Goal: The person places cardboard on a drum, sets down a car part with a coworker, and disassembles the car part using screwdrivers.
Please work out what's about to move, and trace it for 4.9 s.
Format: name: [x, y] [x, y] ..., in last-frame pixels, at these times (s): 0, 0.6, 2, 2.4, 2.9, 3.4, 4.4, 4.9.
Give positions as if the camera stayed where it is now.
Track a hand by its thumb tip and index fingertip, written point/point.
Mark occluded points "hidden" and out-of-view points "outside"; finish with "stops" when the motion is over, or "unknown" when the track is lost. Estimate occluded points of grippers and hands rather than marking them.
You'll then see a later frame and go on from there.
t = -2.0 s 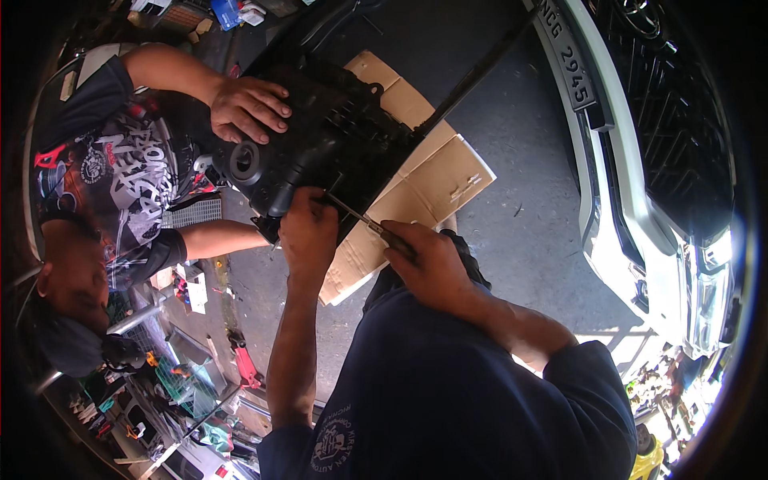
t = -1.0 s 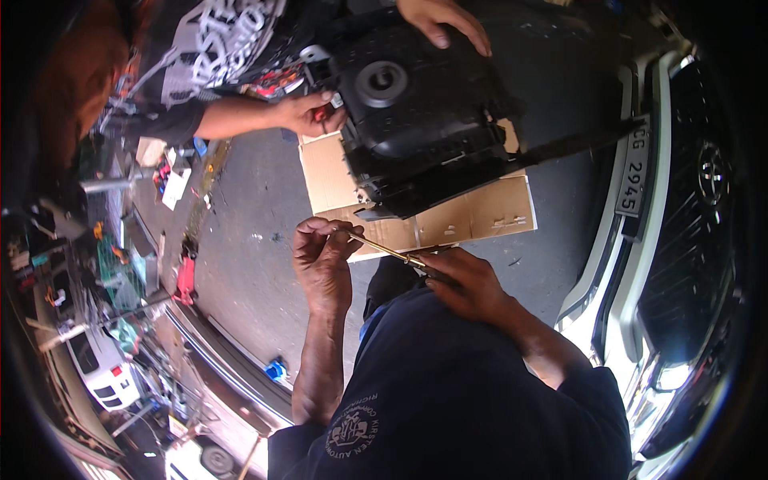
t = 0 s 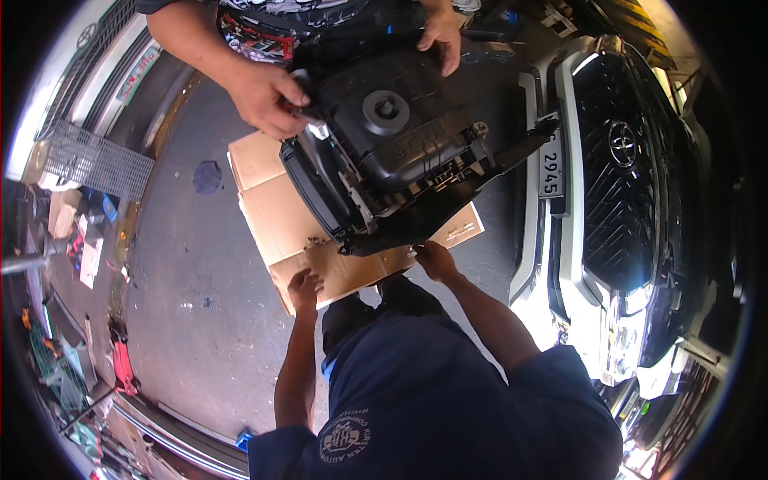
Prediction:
brown-handled screwdriver: [418, 251] hidden hidden hidden hidden [471, 250] [477, 122] [468, 113]
left hand: [308, 272]/[310, 268] [377, 272]/[378, 242] [425, 259]/[423, 236] [401, 266]/[403, 241] [414, 257]/[412, 233] [622, 340]/[640, 320] [484, 121]/[467, 123] [452, 111]/[438, 111]
right hand: [417, 252]/[416, 240] [460, 218]/[444, 217] [448, 220]/[431, 210] [424, 232]/[427, 204] [393, 222]/[389, 208] [494, 260]/[487, 257] [494, 126]/[486, 126] [485, 114]/[478, 112]

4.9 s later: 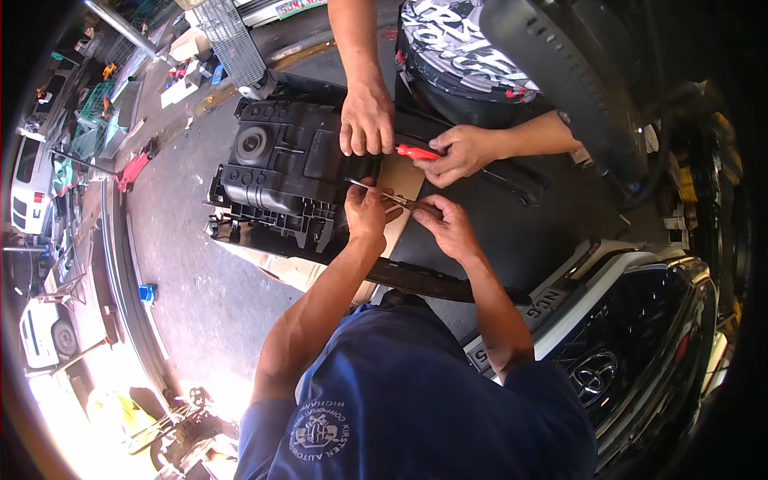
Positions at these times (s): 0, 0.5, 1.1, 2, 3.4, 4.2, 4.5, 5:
brown-handled screwdriver: [400, 200] [403, 198] [414, 190] [412, 186] [399, 192] [420, 261] [344, 305] [333, 303]
left hand: [377, 185]/[373, 179] [381, 185]/[374, 178] [387, 176]/[385, 171] [397, 173]/[403, 174] [345, 184]/[343, 184] [335, 282]/[334, 274] [271, 327]/[272, 324] [252, 226]/[252, 223]
right hand: [414, 212]/[417, 209] [428, 193]/[425, 206] [438, 185]/[431, 194] [444, 190]/[437, 179] [424, 203]/[420, 186] [462, 262]/[458, 246] [363, 312]/[359, 302] [340, 308]/[343, 300]

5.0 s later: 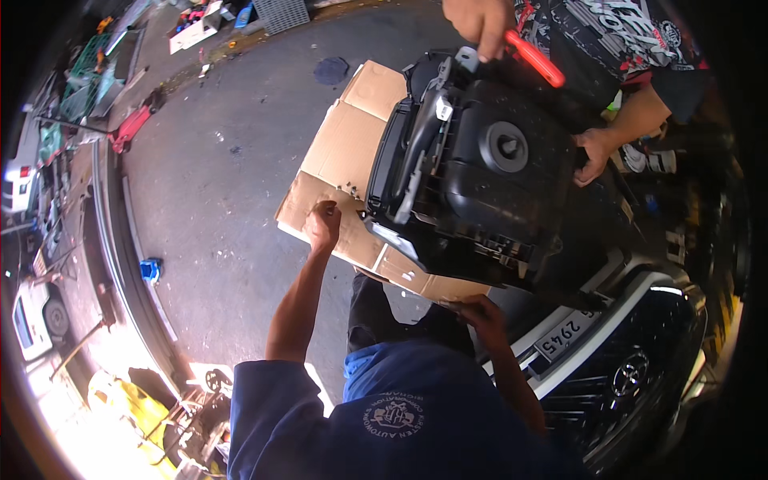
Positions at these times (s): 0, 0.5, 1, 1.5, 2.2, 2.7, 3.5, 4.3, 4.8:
left hand: [336, 208]/[332, 202] [339, 196]/[336, 176] [323, 197]/[324, 180] [426, 261]/[440, 236] [464, 275]/[487, 255] [402, 201]/[404, 178] [413, 195]/[414, 186] [411, 207]/[426, 178] [400, 209]/[419, 167]
right hand: [464, 312]/[465, 303] [433, 268]/[440, 260] [429, 266]/[441, 254] [552, 252]/[554, 241] [507, 246]/[509, 248] [515, 247]/[515, 250] [541, 257]/[539, 253] [523, 306]/[524, 303] [446, 298]/[474, 287]

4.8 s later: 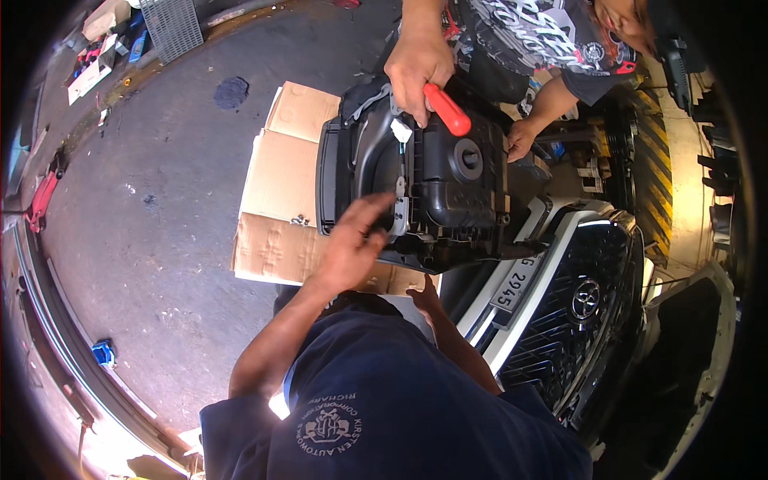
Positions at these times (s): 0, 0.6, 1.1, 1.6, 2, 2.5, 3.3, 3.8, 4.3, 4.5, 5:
brown-handled screwdriver: hidden hidden hidden hidden hidden hidden [309, 258] [322, 220] [327, 215] [324, 216] [319, 219]
left hand: [375, 231]/[387, 191] [374, 249]/[388, 194] [367, 239]/[386, 180] [365, 239]/[365, 182] [358, 243]/[376, 191] [278, 224]/[296, 201] [342, 224]/[348, 224] [380, 219]/[389, 222] [386, 215]/[394, 218] [380, 216]/[388, 220] [374, 221]/[383, 224]
right hand: [405, 290]/[425, 272] [385, 286]/[397, 272] [396, 271]/[410, 258] [378, 251]/[388, 235] [359, 247]/[377, 231] [354, 250]/[357, 245] [280, 288]/[277, 278] [301, 225]/[301, 214] [307, 221]/[309, 210] [300, 221]/[304, 211] [296, 224]/[301, 212]

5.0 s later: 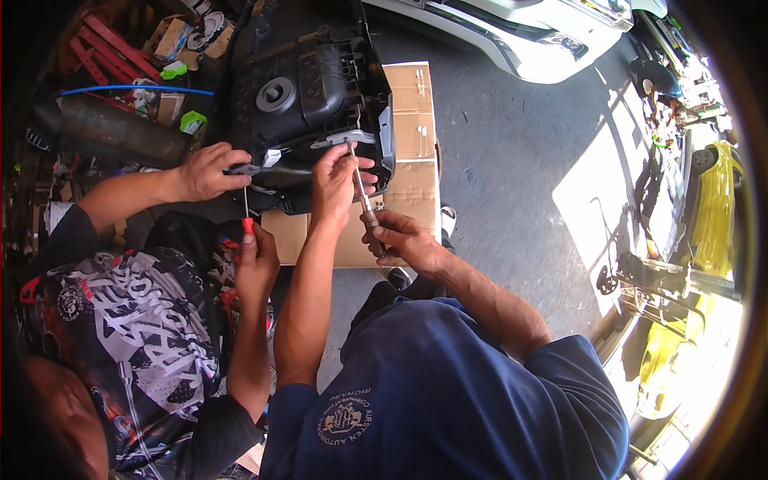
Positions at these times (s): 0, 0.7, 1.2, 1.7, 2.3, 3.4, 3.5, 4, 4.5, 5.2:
brown-handled screwdriver: [366, 205] [360, 201] [358, 201] [356, 188] [360, 182] [351, 196] [354, 191] [360, 197] [348, 193] [347, 216]
left hand: [355, 155]/[357, 144] [347, 153]/[351, 141] [349, 149]/[354, 140] [343, 138]/[352, 136] [338, 133]/[349, 131] [369, 223]/[346, 218] [369, 218]/[349, 214] [360, 218]/[347, 214] [334, 217]/[342, 207] [335, 265]/[321, 258]
right hand: [376, 226]/[365, 222] [369, 224]/[362, 214] [368, 221]/[354, 217] [366, 200]/[346, 209] [358, 207]/[363, 200] [310, 50]/[302, 20] [292, 49]/[283, 26] unknown

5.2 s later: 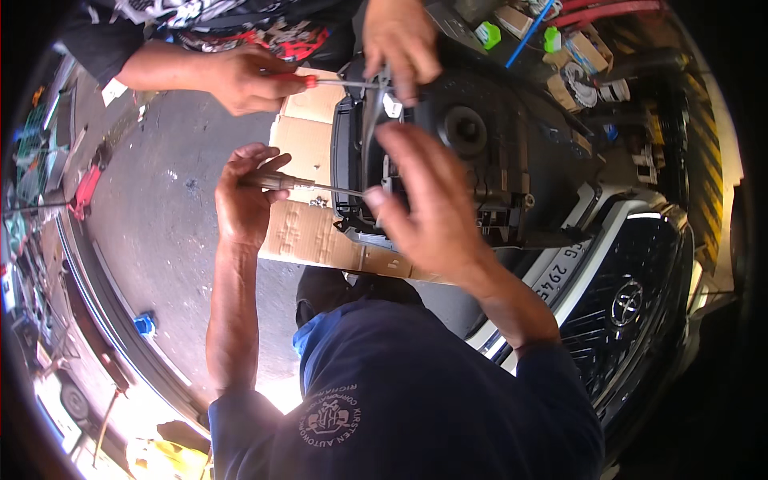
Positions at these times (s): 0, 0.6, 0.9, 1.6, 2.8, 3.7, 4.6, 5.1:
brown-handled screwdriver: [298, 184] [366, 201] [357, 204] [281, 211] [307, 212] hidden [305, 228] [311, 209]
left hand: [247, 163]/[259, 148] [244, 204]/[261, 171] [249, 197]/[266, 174] [262, 198]/[267, 195] [266, 209]/[266, 207] [377, 207]/[376, 196] [262, 241]/[279, 215] [284, 228]/[292, 204]
right hand: [381, 191]/[394, 130] [272, 233]/[279, 216] [276, 216]/[278, 195] [283, 227]/[289, 198] [315, 201]/[308, 203] [296, 230]/[301, 212] [292, 229]/[292, 231] [312, 202]/[306, 204]

